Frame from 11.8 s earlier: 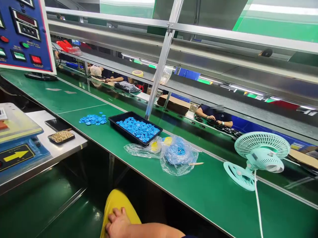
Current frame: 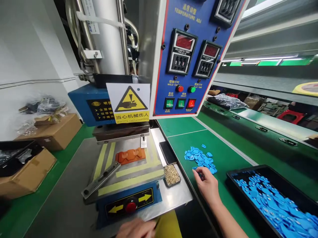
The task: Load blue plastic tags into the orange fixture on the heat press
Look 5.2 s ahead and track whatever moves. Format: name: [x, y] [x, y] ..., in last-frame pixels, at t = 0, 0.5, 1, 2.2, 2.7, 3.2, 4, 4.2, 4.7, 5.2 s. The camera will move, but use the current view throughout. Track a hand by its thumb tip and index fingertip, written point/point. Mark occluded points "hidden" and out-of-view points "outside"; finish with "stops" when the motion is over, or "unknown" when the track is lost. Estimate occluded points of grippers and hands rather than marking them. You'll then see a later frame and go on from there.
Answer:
blue plastic tag: hidden [168, 194] [119, 208] [125, 152] [123, 153] stops
blue plastic tag: hidden [175, 201] [168, 222] hidden [134, 152] stops
left hand: [160, 214]/[161, 204] [168, 194]/[165, 194] [119, 205]/[115, 195] [127, 155]/[126, 153] [121, 159]/[126, 158] [121, 160]/[126, 159] [120, 160]/[126, 158] [119, 160]/[126, 155] [121, 164]/[125, 154] [170, 199]/[175, 201]
right hand: [193, 171]/[195, 173] [169, 203]/[169, 193] [167, 214]/[163, 213] [133, 153]/[131, 154] [140, 155]/[132, 153] [139, 158]/[133, 151] [141, 156]/[133, 152] [141, 156]/[133, 151] [143, 156]/[137, 150] [182, 172]/[177, 167]

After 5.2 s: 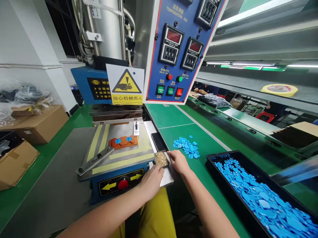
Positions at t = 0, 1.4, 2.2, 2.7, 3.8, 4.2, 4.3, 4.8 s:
small brass insert: hidden hidden [107, 176] [105, 175] [115, 147] [118, 140] stops
small brass insert: hidden hidden [147, 151] [139, 148] hidden hidden [129, 138] [129, 138]
left hand: [159, 177]/[163, 178] [156, 179]/[158, 181] [102, 177]/[109, 179] [100, 174]/[107, 177] [115, 136]/[118, 138] [114, 138]/[121, 141] [113, 139]/[121, 141] [112, 136]/[119, 137]
right hand: [170, 156]/[166, 153] [173, 150]/[172, 151] [147, 151]/[146, 150] [138, 149]/[138, 148] [129, 138]/[125, 138] [134, 139]/[127, 137] [134, 139]/[126, 139] [149, 139]/[143, 136]

